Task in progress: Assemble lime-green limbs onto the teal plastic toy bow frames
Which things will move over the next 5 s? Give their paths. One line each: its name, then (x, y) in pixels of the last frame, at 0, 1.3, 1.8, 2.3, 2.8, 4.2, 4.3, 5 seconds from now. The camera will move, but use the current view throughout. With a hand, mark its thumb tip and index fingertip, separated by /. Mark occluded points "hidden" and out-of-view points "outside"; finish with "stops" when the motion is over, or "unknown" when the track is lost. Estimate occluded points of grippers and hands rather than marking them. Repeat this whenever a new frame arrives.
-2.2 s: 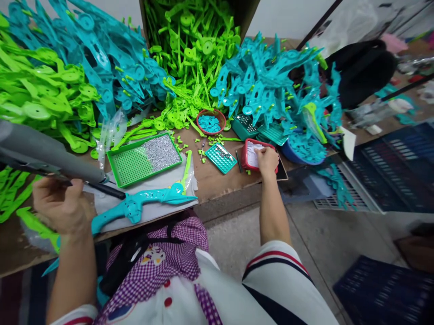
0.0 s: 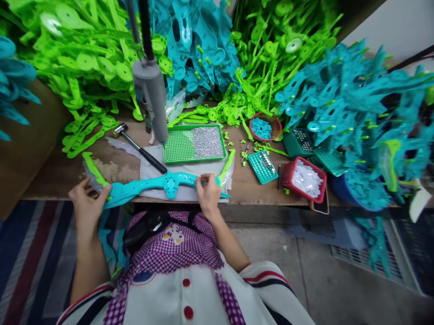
teal toy bow with lime-green limbs: (170, 184) (173, 184) (176, 182) (177, 180) (178, 176) (171, 177) (167, 178) (178, 184)
left hand: (111, 187)/(90, 177) (93, 199)/(90, 190) (84, 190)/(96, 190) (74, 188)/(83, 182) (84, 179)/(89, 178) (228, 178)/(219, 171) (218, 180)/(212, 173) (161, 194)/(172, 183)
right hand: (197, 177)/(199, 178) (119, 205)/(122, 209) (121, 203)/(125, 206) (243, 160)/(249, 158) (248, 144)/(248, 151) (262, 155)/(258, 156) (254, 162)/(253, 159) (245, 194)/(244, 206)

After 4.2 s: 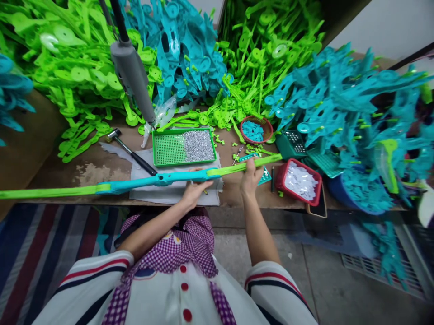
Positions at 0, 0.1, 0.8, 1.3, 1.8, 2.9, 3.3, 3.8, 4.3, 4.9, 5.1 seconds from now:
teal toy bow with lime-green limbs: (161, 180) (157, 180) (169, 186) (159, 193) (163, 193) (166, 189) (165, 190) (180, 181) (183, 183) (178, 183) (177, 181)
small black-handled hammer: (132, 153) (132, 153) (132, 153) (129, 150) (131, 152) (223, 214) (238, 214) (235, 202) (159, 204) (141, 202) (130, 202)
left hand: (216, 180)/(209, 173) (205, 181)/(201, 175) (151, 196)/(162, 185) (155, 200)/(159, 190) (154, 199)/(159, 189) (153, 201)/(167, 192) (154, 201)/(167, 192) (169, 191)/(181, 183) (88, 211)/(94, 213) (94, 205)/(100, 212) (95, 204)/(100, 211)
right hand: (248, 157)/(246, 158) (241, 163)/(241, 161) (233, 196)/(234, 209) (133, 164)/(136, 160) (133, 160)/(137, 159) (225, 222)/(222, 230) (238, 221)/(233, 229) (230, 210)/(223, 206) (158, 210)/(158, 209) (141, 208)/(148, 207) (131, 210)/(138, 207)

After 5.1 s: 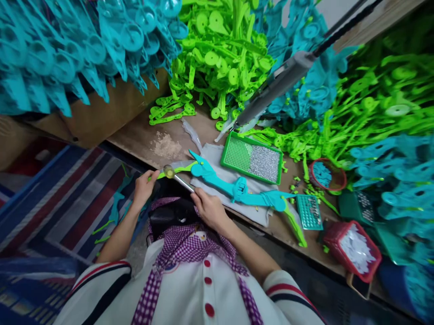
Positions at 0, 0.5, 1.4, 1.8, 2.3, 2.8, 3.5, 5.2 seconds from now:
teal toy bow with lime-green limbs: (239, 190) (236, 188) (249, 179) (255, 181) (254, 183) (256, 182) (242, 181) (235, 180)
small black-handled hammer: (186, 186) (207, 142) (209, 147) stops
left hand: (158, 173)/(158, 180) (154, 175)/(145, 171) (167, 151)/(159, 147) (180, 161)/(173, 152) (185, 174)/(179, 175) (192, 165)/(184, 161) (187, 165)/(180, 162) (162, 149)/(173, 149)
right hand: (192, 195)/(192, 194) (209, 144)/(210, 146) (202, 173)/(202, 164) (207, 177)/(207, 168) (211, 182)/(210, 171) (234, 174)/(224, 165) (263, 189)/(256, 181) (186, 177)/(182, 168)

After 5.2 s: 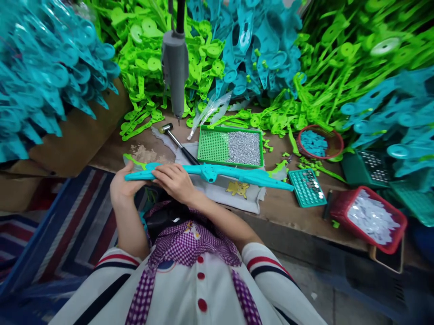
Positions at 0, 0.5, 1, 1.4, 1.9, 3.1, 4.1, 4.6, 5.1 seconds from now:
teal toy bow with lime-green limbs: (210, 172) (211, 171) (202, 176) (200, 178) (203, 170) (215, 172) (208, 174) (205, 181) (199, 173)
right hand: (153, 182)/(149, 174) (169, 187)/(165, 180) (301, 184)/(299, 184) (284, 177)/(285, 178) (315, 159)/(298, 162) (354, 183)/(316, 184) (328, 187)/(306, 189) (333, 181)/(304, 178) (289, 160)/(287, 160)

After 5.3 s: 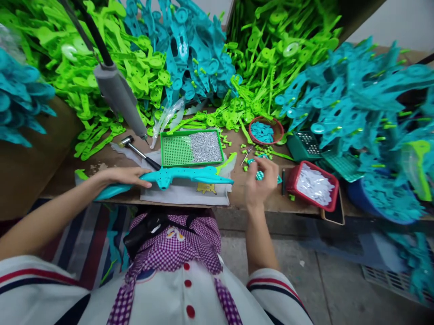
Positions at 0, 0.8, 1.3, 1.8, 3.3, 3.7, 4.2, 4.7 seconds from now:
teal toy bow with lime-green limbs: (163, 177) (162, 170) (165, 180) (161, 185) (154, 163) (147, 153) (159, 161) (164, 170)
left hand: (152, 186)/(156, 182) (78, 191)/(80, 182) (111, 206)/(105, 198) (144, 185)/(148, 178) (148, 171)/(151, 167) (145, 157)/(139, 168) (140, 172)/(140, 177) (149, 177)/(145, 182)
right hand: (246, 164)/(244, 156) (199, 172)/(196, 165) (199, 188)/(197, 184) (240, 175)/(245, 170) (258, 150)/(261, 135) (229, 129)/(226, 108) (211, 145)/(206, 138) (214, 156)/(207, 149)

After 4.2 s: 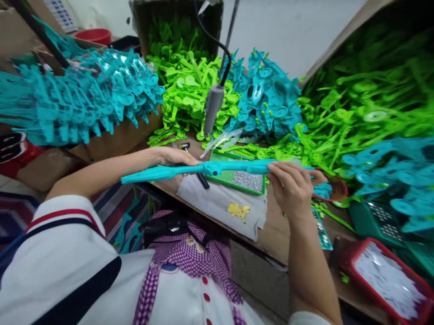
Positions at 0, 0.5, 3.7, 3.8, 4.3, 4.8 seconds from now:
teal toy bow with lime-green limbs: (212, 168) (212, 177) (123, 228) (120, 225) (117, 234) (117, 234)
left hand: (200, 169)/(195, 173) (202, 176)/(195, 179) (135, 230)/(138, 226) (130, 213)/(133, 209) (65, 124)/(35, 110) unknown
right hand: (266, 173)/(262, 165) (263, 184)/(259, 175) (157, 213)/(156, 211) (162, 217)/(160, 216) (176, 212)/(173, 211) (178, 212)/(174, 211)

